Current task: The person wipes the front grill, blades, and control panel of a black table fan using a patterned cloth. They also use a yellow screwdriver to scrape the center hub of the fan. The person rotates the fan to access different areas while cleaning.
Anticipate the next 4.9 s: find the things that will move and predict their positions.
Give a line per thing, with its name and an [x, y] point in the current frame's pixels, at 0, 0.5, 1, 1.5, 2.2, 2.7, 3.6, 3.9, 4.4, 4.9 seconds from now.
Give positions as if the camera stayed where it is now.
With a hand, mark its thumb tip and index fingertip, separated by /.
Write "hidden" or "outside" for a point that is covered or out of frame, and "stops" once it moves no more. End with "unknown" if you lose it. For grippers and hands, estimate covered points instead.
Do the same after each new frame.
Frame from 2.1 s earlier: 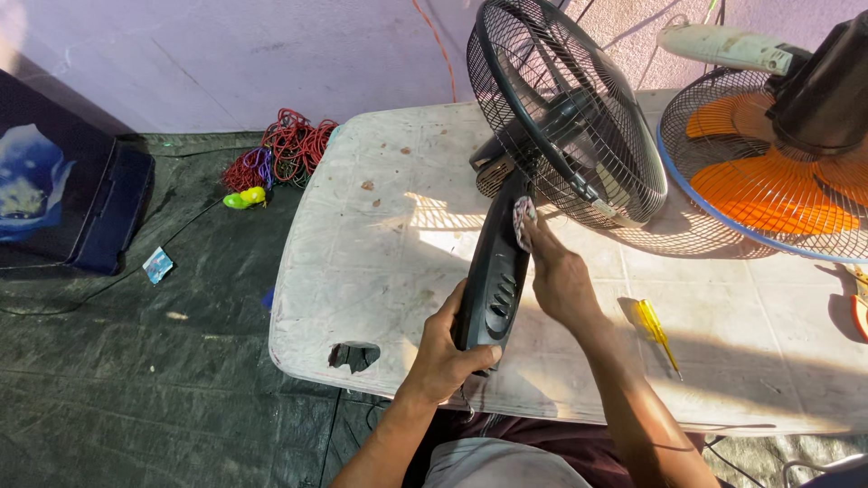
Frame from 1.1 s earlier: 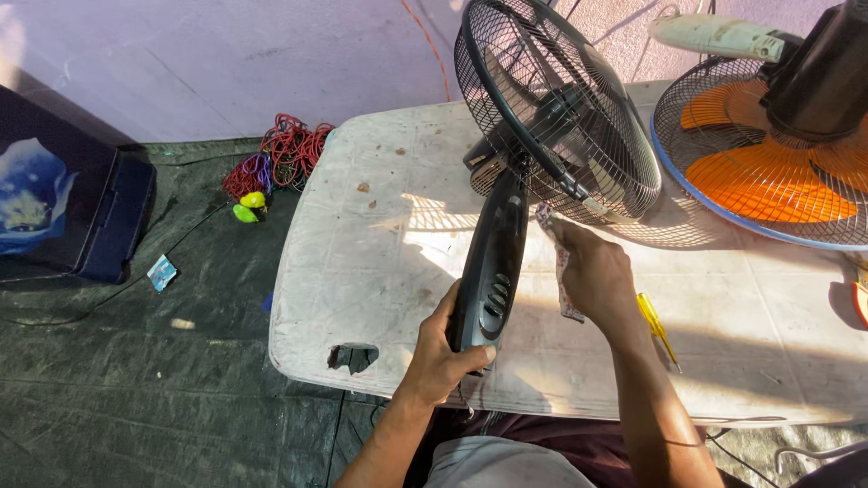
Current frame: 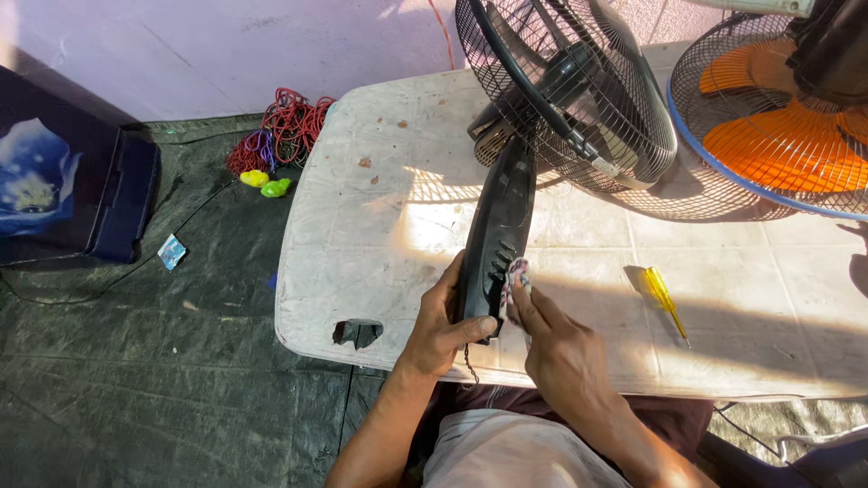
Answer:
floral patterned cloth: [515, 282] [513, 213] [501, 291] [575, 288] [548, 276] [498, 258] [542, 217] [524, 274] [560, 300] [545, 352]
left hand: [492, 326]/[487, 251] [486, 347]/[489, 256] [492, 347]/[490, 258] [487, 342]/[487, 252] [488, 340]/[486, 252] [487, 346]/[489, 257] [487, 338]/[484, 253] [487, 339]/[484, 253] [482, 340]/[486, 251] [479, 339]/[488, 251]
right hand: [533, 328]/[514, 283] [543, 232]/[518, 209] [536, 324]/[509, 290] [592, 280]/[568, 247] [569, 261]/[546, 233] [515, 281]/[504, 262] [552, 229]/[548, 209] [531, 297]/[526, 272] [551, 287]/[547, 264] [572, 349]/[534, 317]

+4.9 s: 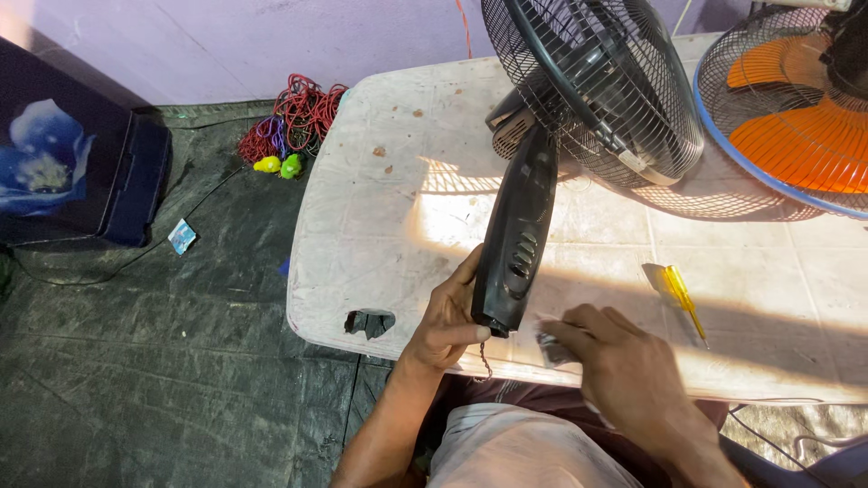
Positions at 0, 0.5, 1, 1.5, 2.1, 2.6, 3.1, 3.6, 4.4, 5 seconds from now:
black table fan: [559, 107] [557, 107] [560, 109] [554, 106] [542, 111] [525, 123] [532, 115] [547, 104] [546, 108] [514, 127]
floral patterned cloth: [553, 347] [511, 326] [556, 198] [558, 176] [551, 260] [550, 139] [549, 246] [605, 288] [569, 158] [565, 194]
left hand: [486, 334]/[496, 244] [487, 331]/[490, 245] [493, 332]/[479, 247] [495, 331]/[480, 245] [502, 326]/[492, 248] [499, 339]/[493, 260] [515, 345]/[485, 257] [515, 330]/[489, 250] [516, 337]/[487, 257] [515, 356]/[478, 267]
right hand: [582, 344]/[543, 311] [509, 351]/[512, 316] [550, 217]/[555, 195] [545, 191]/[546, 169] [550, 260]/[547, 237] [502, 154]/[504, 152] [494, 290]/[486, 277] [606, 266]/[594, 262] [561, 158]/[562, 146] [550, 210]/[546, 193]

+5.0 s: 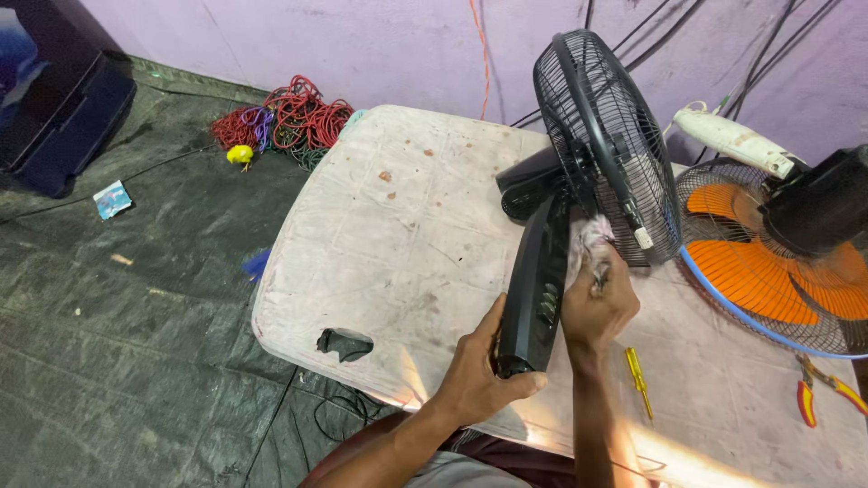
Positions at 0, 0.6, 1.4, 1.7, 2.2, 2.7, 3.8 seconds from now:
black table fan: [576, 176] [565, 173] [567, 175] [573, 176] [566, 171] [583, 179] [587, 207]
floral patterned cloth: [591, 244] [555, 172] [551, 191] [550, 191] [592, 267] [563, 343] [650, 289]
left hand: [540, 378]/[504, 292] [531, 386]/[498, 297] [529, 386]/[497, 299] [532, 386]/[501, 299] [536, 374]/[508, 291] [538, 378]/[510, 299] [521, 411]/[504, 316]
right hand: [574, 255]/[575, 240] [530, 196]/[529, 176] [516, 191]/[518, 183] [512, 194]/[510, 186] [598, 244]/[595, 224] [577, 324]/[575, 305] [663, 308]/[664, 278]

